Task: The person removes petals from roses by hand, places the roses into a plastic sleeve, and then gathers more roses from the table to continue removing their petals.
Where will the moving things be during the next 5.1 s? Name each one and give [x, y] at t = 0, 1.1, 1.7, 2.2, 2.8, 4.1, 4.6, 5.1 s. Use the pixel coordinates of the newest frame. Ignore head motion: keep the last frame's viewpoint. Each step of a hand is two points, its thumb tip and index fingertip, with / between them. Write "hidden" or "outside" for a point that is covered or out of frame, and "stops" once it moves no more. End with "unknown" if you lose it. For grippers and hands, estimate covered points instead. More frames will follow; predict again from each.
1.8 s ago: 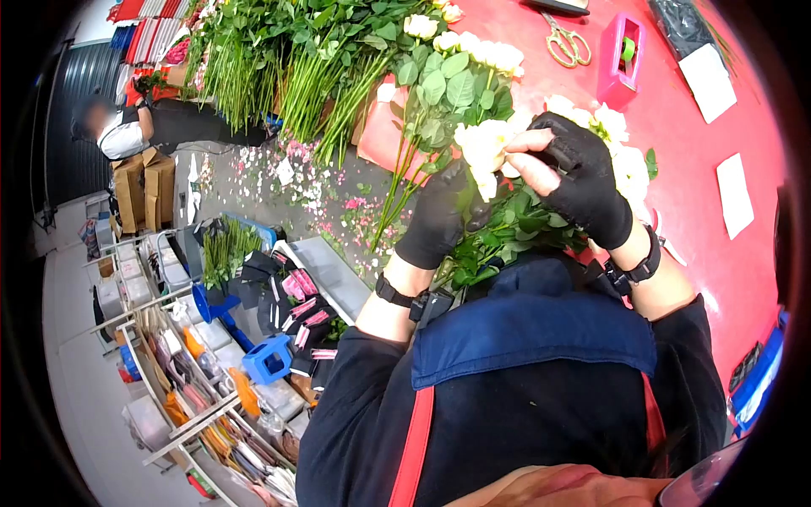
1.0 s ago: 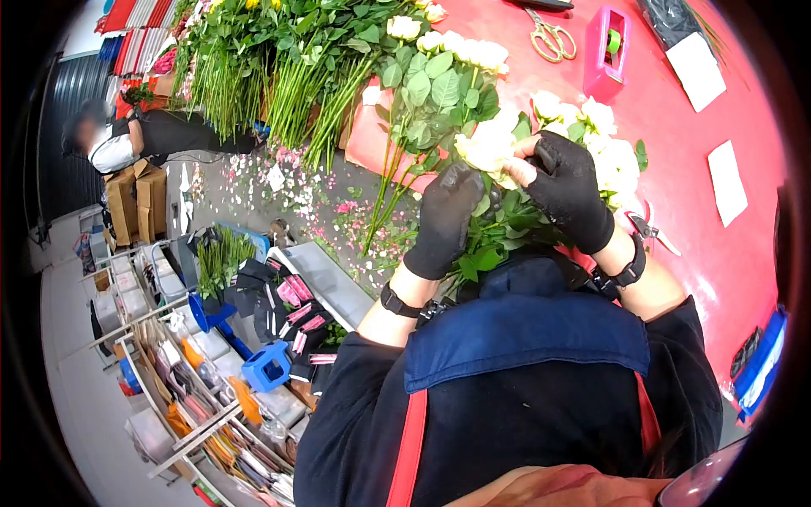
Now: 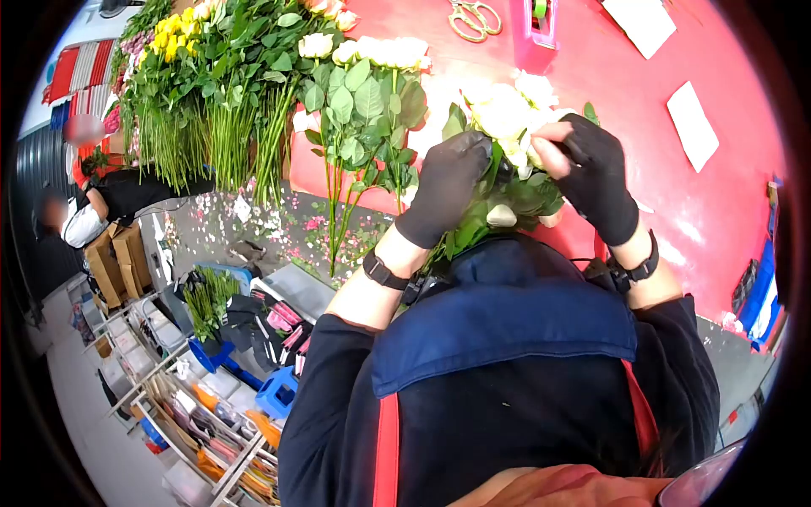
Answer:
cream rose with leafy stem: [502, 117] [520, 129] [477, 96] [430, 126] [477, 137] hidden hidden hidden
pale blush rose with leafy stem: [409, 55] [409, 55] [409, 55] [409, 55] [409, 55] [434, 100] [415, 112] [423, 128]
left hand: [483, 147]/[497, 150] [507, 160]/[512, 144] [411, 100]/[394, 100] [434, 174]/[439, 161] [464, 193]/[463, 177] [421, 136]/[437, 124] [419, 178]/[424, 162] [405, 199]/[423, 184]
right hand: [537, 149]/[537, 143] [507, 164]/[509, 155] [484, 124]/[486, 113] [461, 172]/[461, 129] [480, 172]/[481, 109] [471, 111]/[472, 107] [427, 165]/[435, 152] [442, 191]/[450, 187]

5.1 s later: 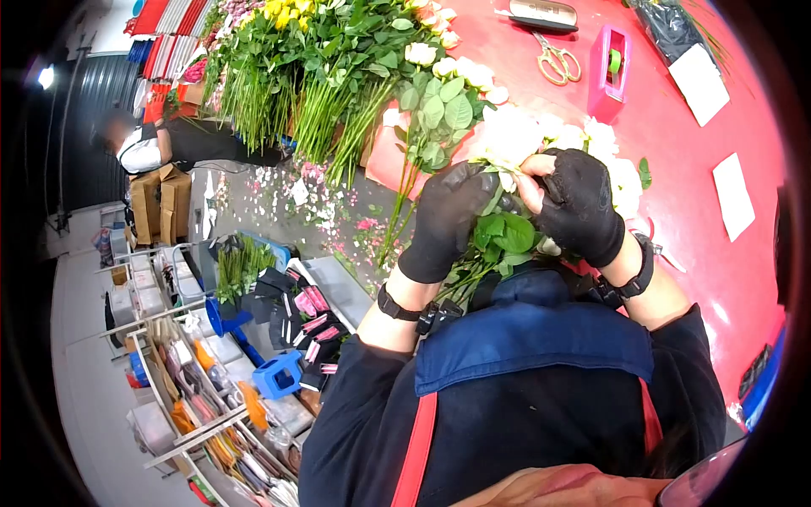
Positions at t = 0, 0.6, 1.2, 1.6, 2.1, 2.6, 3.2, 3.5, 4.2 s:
pale blush rose with leafy stem: [508, 139] [493, 127] [488, 128] [492, 134] [455, 133] [477, 137] [481, 119] [477, 124] [486, 114]
left hand: [491, 180]/[505, 175] [490, 177]/[491, 161] [475, 173]/[479, 155] [479, 186]/[484, 168] [451, 183]/[468, 172] [469, 179]/[474, 158] [468, 158]/[481, 153] [457, 152]/[473, 146] [470, 143]/[484, 147]
right hand: [521, 180]/[527, 179] [508, 173]/[517, 168] [518, 186]/[519, 180] [501, 174]/[512, 166] [511, 183]/[503, 169] [498, 164]/[512, 156] [527, 171]/[524, 158] [515, 158]/[516, 139] [526, 134]/[526, 117]

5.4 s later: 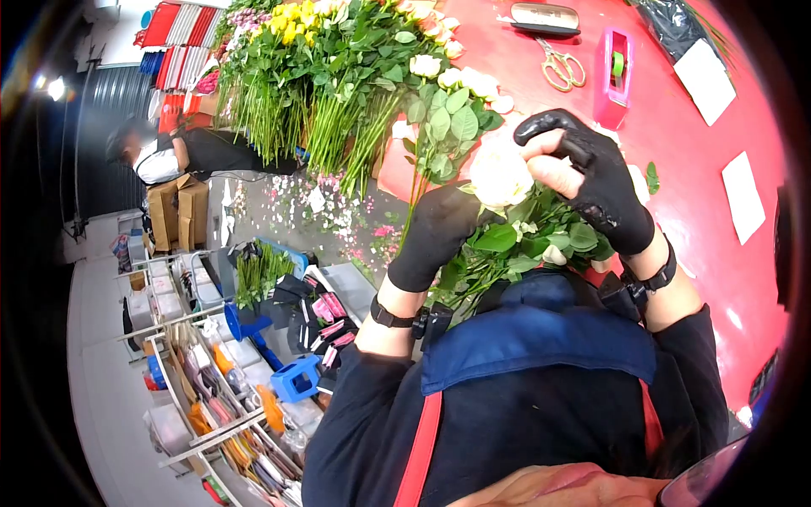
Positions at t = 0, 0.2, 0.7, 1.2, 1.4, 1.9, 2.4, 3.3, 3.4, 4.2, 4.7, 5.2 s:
pale blush rose with leafy stem: [501, 177] [502, 179] [475, 153] [492, 149] [476, 147] [499, 159] [544, 154] hidden hidden hidden hidden hidden
large cream rose with leafy stem: [483, 86] [483, 86] [483, 86] [483, 86] [483, 86] [483, 86] [483, 86] [483, 86] [483, 86] [514, 119] [524, 115] [477, 167]
left hand: [479, 209]/[487, 195] [484, 208]/[493, 195] [471, 193]/[481, 177] [481, 192]/[494, 183] [475, 188]/[486, 180] [483, 202]/[486, 182] [524, 188]/[531, 183] [492, 145]/[488, 139] [451, 139]/[446, 141] [473, 176]/[468, 174] [479, 214]/[480, 189] [473, 210]/[478, 201]
right hand: [536, 170]/[535, 166] [535, 174]/[539, 177] [553, 185]/[564, 184] [526, 186]/[535, 179] [530, 200]/[539, 190] [536, 185]/[539, 175] [561, 188]/[564, 184] [602, 221]/[614, 221] [594, 214]/[604, 212] [509, 156]/[511, 159] [498, 166]/[517, 193] [483, 237]/[494, 226]

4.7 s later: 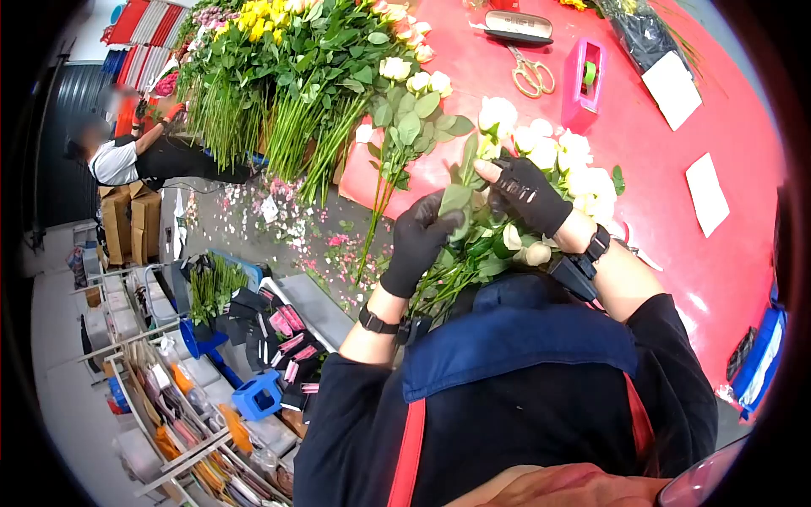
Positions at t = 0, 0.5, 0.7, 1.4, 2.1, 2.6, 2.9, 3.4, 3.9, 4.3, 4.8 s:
large cream rose with leafy stem: [497, 119] [450, 171] [446, 172] [463, 168] [451, 171] [449, 175] [443, 182] [452, 183] [448, 188] stops
left hand: [458, 217]/[456, 193] [457, 213]/[460, 204] [452, 221]/[460, 206] [462, 213]/[475, 214] [447, 211]/[460, 213] [443, 211]/[459, 219] [446, 217]/[455, 217] [446, 222]/[457, 208] [444, 231]/[448, 215] [449, 223]/[460, 210] [446, 223]/[458, 210]
right hand: [480, 168]/[496, 195] [469, 240]/[479, 228] [480, 231]/[484, 207] [488, 218]/[494, 206] [481, 217]/[489, 205] [487, 195]/[489, 175] [489, 190]/[492, 179] [487, 202]/[490, 193] [499, 174]/[502, 169] [504, 173]/[502, 164] [490, 198]/[498, 194]

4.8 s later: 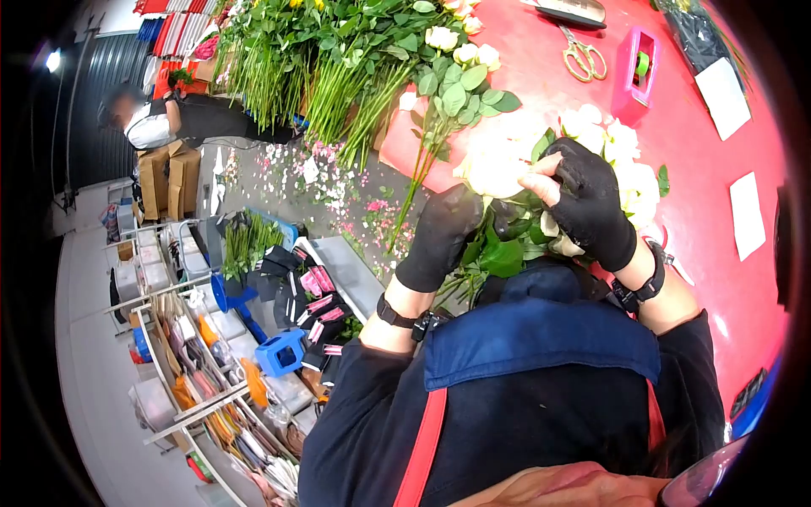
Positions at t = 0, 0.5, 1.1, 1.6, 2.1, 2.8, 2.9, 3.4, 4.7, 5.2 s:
large cream rose with leafy stem: [494, 167] [502, 173] [490, 164] [470, 167] [480, 175] [503, 185] [501, 185] [498, 169] hidden hidden
left hand: [482, 201]/[496, 189] [487, 211]/[498, 197] [477, 210]/[479, 197] [464, 200]/[472, 198] [476, 207]/[471, 198] [499, 215]/[496, 203] [497, 215]/[493, 203] [494, 209]/[491, 197] [494, 150]/[491, 139] [435, 131]/[425, 123]
right hand: [529, 180]/[539, 176] [525, 191]/[534, 184] [531, 184]/[533, 163] [531, 185]/[537, 176] [507, 205]/[511, 198] [525, 187]/[530, 177] [523, 190]/[528, 184] [556, 177]/[560, 171] [583, 223]/[580, 199] [577, 165]/[578, 150]

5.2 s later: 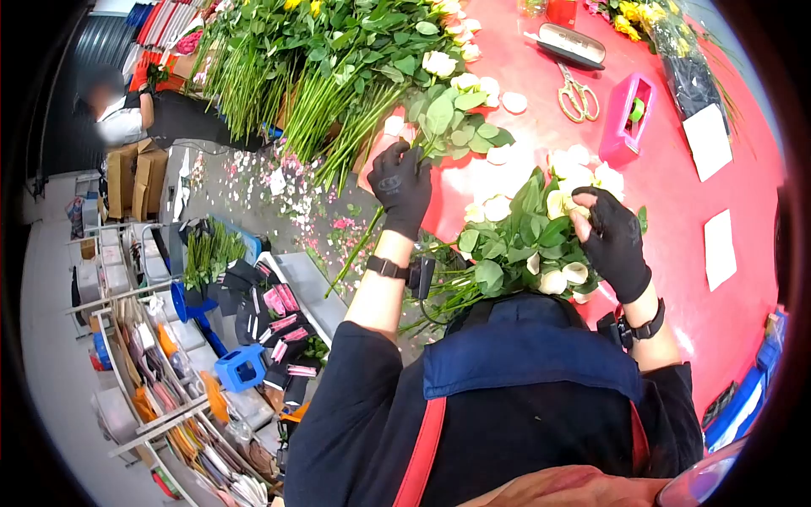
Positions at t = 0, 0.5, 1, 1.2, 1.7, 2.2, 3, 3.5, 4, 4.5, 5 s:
ivory rose with leafy stem: [465, 84] [558, 95] [538, 206] [526, 204] [551, 218] [537, 218] [525, 227] [521, 231] [521, 224] [521, 221] [522, 232]
left hand: [426, 164]/[416, 155] [447, 192]/[440, 181] [503, 231]/[500, 203] [490, 236]/[488, 226] [506, 241]/[508, 233] [501, 241]/[497, 233] [503, 243]/[504, 221] [500, 246]/[495, 229] [502, 245]/[494, 229] [507, 236]/[505, 210] [498, 237]/[492, 236]
right hand: [575, 218]/[578, 203] [532, 137]/[526, 150] [491, 237]/[482, 209] [523, 245]/[519, 229] [560, 228]/[558, 226] [561, 219]/[564, 210] [556, 229]/[559, 221] [541, 239]/[542, 232] [540, 231]/[542, 224] [549, 221]/[553, 218] [533, 237]/[540, 232]

